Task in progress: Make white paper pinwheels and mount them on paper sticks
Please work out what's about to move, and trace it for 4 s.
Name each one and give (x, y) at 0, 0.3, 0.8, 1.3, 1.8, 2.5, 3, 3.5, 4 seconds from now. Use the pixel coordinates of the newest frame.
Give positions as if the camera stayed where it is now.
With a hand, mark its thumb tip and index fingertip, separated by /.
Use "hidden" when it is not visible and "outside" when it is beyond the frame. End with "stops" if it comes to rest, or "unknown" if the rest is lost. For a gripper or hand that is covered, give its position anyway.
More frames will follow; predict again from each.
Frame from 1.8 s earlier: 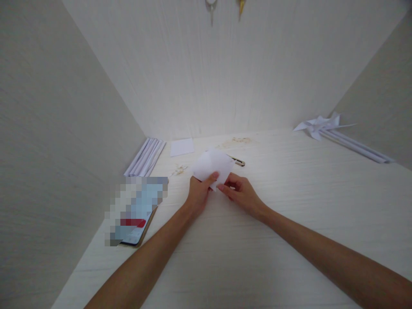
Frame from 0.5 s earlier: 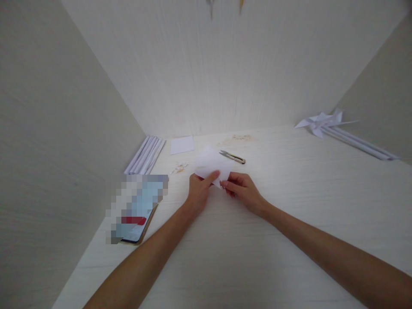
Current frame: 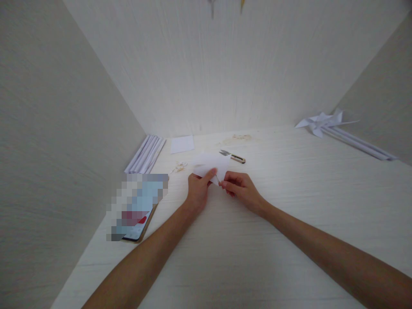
white paper square pinwheel: (213, 167) (212, 166) (216, 164) (217, 163) (213, 164) (196, 159) (208, 163) (211, 166) (215, 167)
left hand: (217, 169)/(214, 169) (217, 169)/(213, 168) (223, 173)/(220, 172) (216, 168)/(215, 170) (219, 170)/(213, 164) (205, 163)/(198, 157) (217, 167)/(211, 157) (208, 163)/(207, 165) (213, 167)/(213, 168)
right hand: (221, 183)/(224, 188) (221, 185)/(223, 189) (218, 184)/(218, 182) (230, 170)/(234, 174) (220, 181)/(226, 187) (220, 184)/(221, 186) (224, 180)/(219, 176) (224, 181)/(222, 179) (224, 176)/(224, 175)

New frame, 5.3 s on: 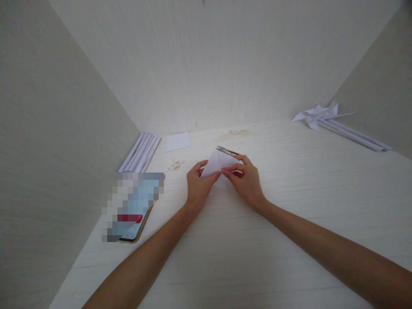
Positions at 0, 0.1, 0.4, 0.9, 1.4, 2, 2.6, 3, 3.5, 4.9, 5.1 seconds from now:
white paper square pinwheel: (220, 166) (219, 166) (218, 166) (217, 169) (217, 170) (216, 172) (215, 170) (212, 169) (213, 169) (215, 171) (215, 172)
left hand: (221, 172)/(212, 162) (222, 171)/(212, 162) (217, 168)/(209, 160) (218, 169)/(212, 164) (220, 172)/(215, 165) (218, 174)/(214, 165) (216, 171)/(211, 164) (213, 167)/(208, 163) (216, 170)/(211, 165) (218, 173)/(214, 164) (218, 174)/(214, 164)
right hand: (222, 170)/(221, 171) (222, 170)/(221, 172) (223, 170)/(231, 152) (217, 174)/(216, 167) (221, 173)/(219, 168) (222, 171)/(228, 161) (227, 170)/(230, 162) (222, 177)/(220, 174) (220, 170)/(220, 176) stops

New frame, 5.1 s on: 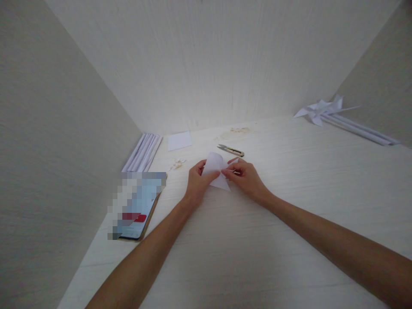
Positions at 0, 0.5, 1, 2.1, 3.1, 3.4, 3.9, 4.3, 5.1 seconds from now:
left hand: (221, 172)/(217, 163) (219, 173)/(215, 164) (222, 169)/(219, 167) (220, 173)/(212, 161) (219, 170)/(211, 162) (220, 171)/(212, 162) (221, 171)/(213, 162) (223, 174)/(214, 160) (212, 166)/(202, 156)
right hand: (223, 171)/(224, 176) (222, 173)/(226, 172) (223, 170)/(232, 158) (226, 173)/(230, 156) (223, 172)/(225, 174) (223, 170)/(226, 175) (224, 170)/(229, 176) (225, 171)/(228, 175) (229, 174)/(224, 165)

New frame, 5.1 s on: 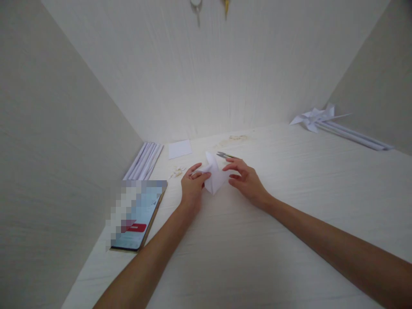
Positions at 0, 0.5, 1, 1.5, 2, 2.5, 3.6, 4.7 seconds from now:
white paper square pinwheel: (214, 173) (213, 172) (216, 173) (218, 173) (217, 172) (218, 170) (230, 189) (219, 228)
left hand: (211, 173)/(201, 164) (214, 172)/(204, 165) (218, 176)/(208, 167) (219, 177)/(211, 167) (219, 176)/(211, 168) (221, 177)/(212, 167) (224, 193)/(221, 180) (204, 239)/(224, 214)
right hand: (229, 181)/(224, 172) (220, 183)/(221, 183) (222, 176)/(223, 183) (222, 176)/(225, 184) (222, 175)/(225, 184) (223, 175)/(226, 183) (227, 178)/(232, 176) (182, 168)/(182, 171)

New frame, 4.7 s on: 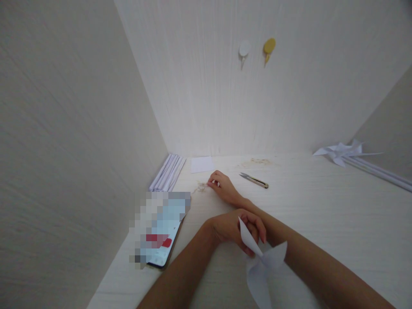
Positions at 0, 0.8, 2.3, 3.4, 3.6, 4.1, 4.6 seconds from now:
white paper square pinwheel: (263, 259) (240, 186) (235, 186) stops
small wooden pin: (205, 185) (257, 183) (248, 186) (256, 190) stops
left hand: (249, 269)/(263, 243) (240, 191)/(231, 185) stops
right hand: (208, 184)/(208, 187) (262, 183)/(263, 183) (253, 190)/(250, 188) (259, 185)/(261, 184) stops

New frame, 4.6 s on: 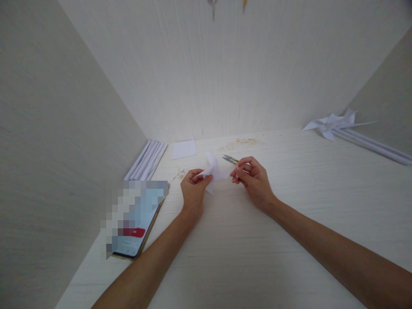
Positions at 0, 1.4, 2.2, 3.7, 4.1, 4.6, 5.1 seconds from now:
small wooden pin: (234, 172) (225, 177) (223, 178) (222, 178) hidden hidden hidden
left hand: (213, 176)/(204, 171) (214, 176)/(204, 172) (218, 178)/(209, 173) (218, 177)/(216, 171) (218, 177)/(216, 172) (216, 178)/(211, 171) (218, 177)/(212, 171)
right hand: (235, 169)/(239, 167) (227, 180)/(223, 183) (225, 178)/(228, 182) (224, 178)/(226, 185) stops

